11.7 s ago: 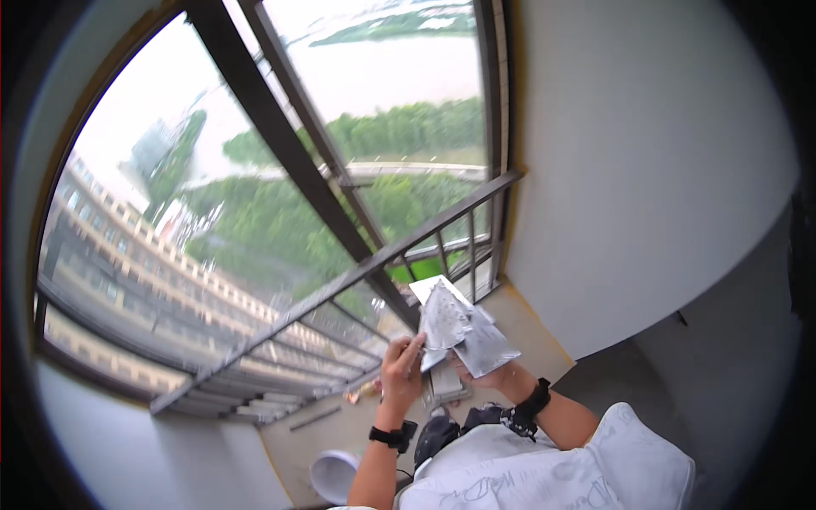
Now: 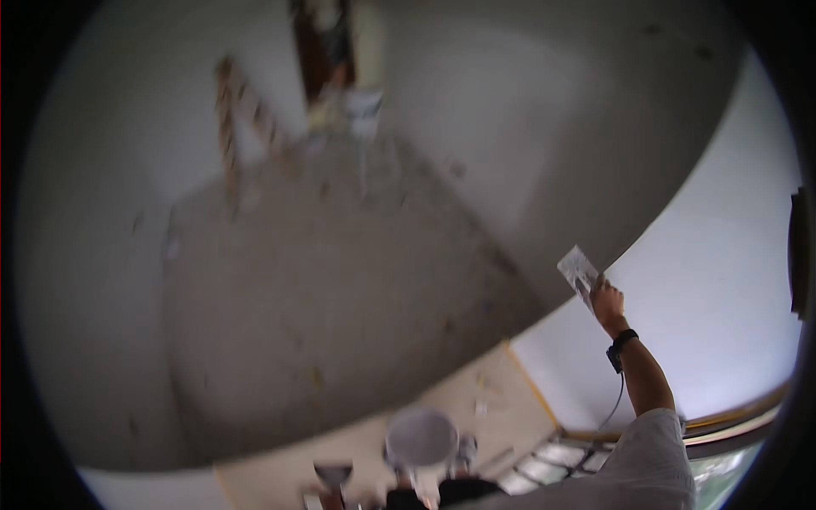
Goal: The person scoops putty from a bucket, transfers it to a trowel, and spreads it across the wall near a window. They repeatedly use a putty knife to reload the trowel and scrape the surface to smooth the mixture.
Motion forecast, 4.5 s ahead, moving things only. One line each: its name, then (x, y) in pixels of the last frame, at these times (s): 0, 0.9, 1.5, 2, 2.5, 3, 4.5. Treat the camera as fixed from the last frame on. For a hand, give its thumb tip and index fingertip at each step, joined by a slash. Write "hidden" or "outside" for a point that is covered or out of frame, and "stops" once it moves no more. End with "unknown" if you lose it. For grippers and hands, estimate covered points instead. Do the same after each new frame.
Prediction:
rectangular steel plastering trowel: (581, 277) (416, 441) (428, 445) (472, 421) (514, 395) (583, 445) hidden
wide putty knife with black handle: (333, 477) (373, 480) (361, 462) (435, 420) (479, 393) (562, 400) hidden
left hand: (342, 493)/(340, 496) (378, 491)/(382, 497) (361, 478)/(366, 485) (410, 423)/(402, 437) (438, 413)/(442, 427) (521, 428)/(538, 410) (457, 398)/(453, 395)
right hand: (577, 298)/(590, 278) (424, 445)/(427, 447) (438, 449)/(436, 447) (500, 426)/(493, 417) (530, 407)/(531, 395) (604, 437)/(601, 431) unknown

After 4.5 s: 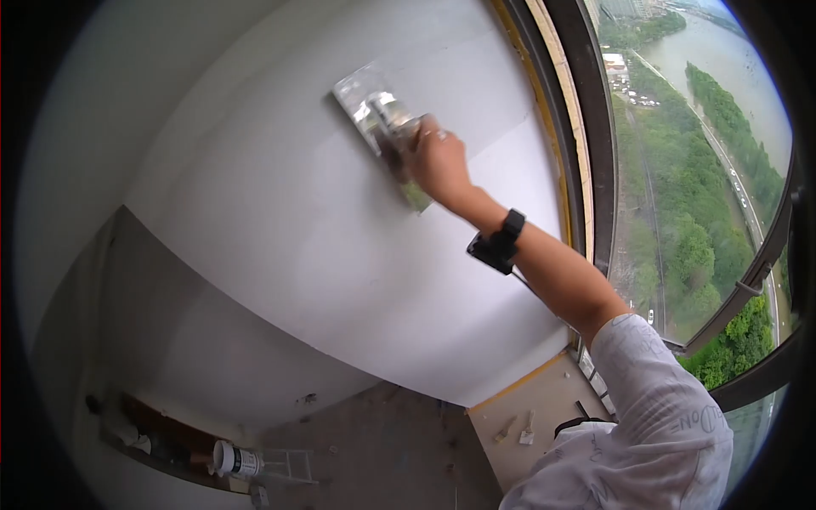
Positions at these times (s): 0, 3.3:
rectangular steel plastering trowel: (381, 134) (277, 288)
left hand: outside/(453, 509) (474, 493)/(476, 492)
right hand: (386, 157)/(404, 150) (296, 294)/(301, 282)

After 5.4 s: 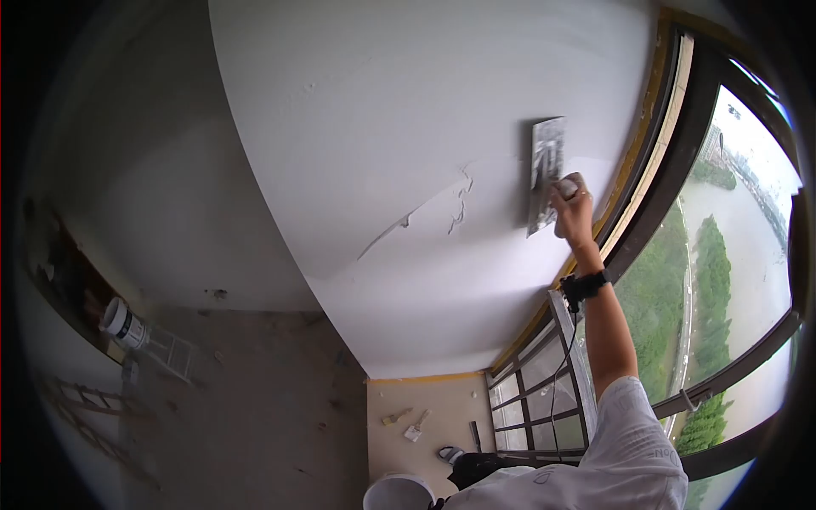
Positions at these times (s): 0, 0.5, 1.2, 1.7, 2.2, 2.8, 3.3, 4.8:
rectangular steel plastering trowel: hidden (342, 267) (349, 370) (444, 481) (418, 415) (385, 424) (437, 469) (650, 70)
wide putty knife with black handle: hidden (364, 451) outside (386, 444) (401, 463) (382, 455) (387, 452) (368, 446)

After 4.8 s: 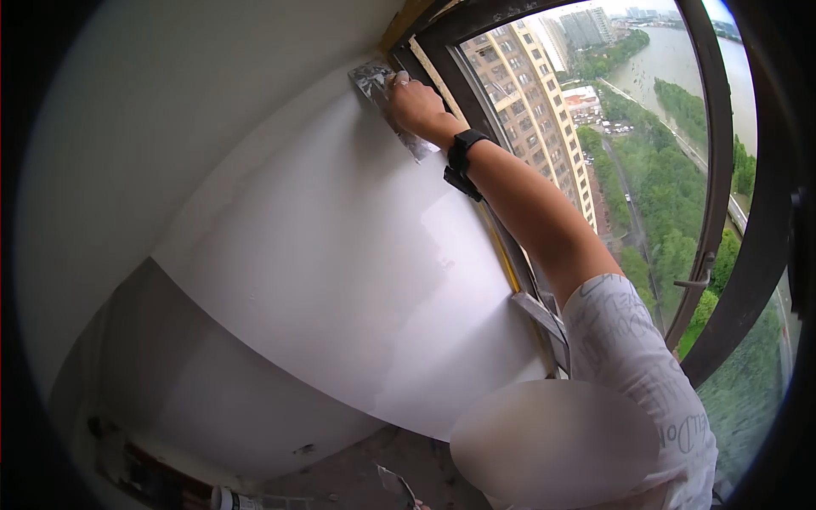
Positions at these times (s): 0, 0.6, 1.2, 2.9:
rectangular steel plastering trowel: (390, 110) (464, 224) (461, 353) (368, 283)
wide putty knife with black handle: (396, 484) (412, 481) (401, 370) (418, 471)
left hand: (408, 508)/(418, 508) (418, 505)/(428, 507) (416, 401)/(420, 395) (403, 476)/(406, 472)
right hand: (395, 91)/(403, 87) (470, 221)/(479, 208) (467, 351)/(455, 357) (382, 294)/(384, 290)

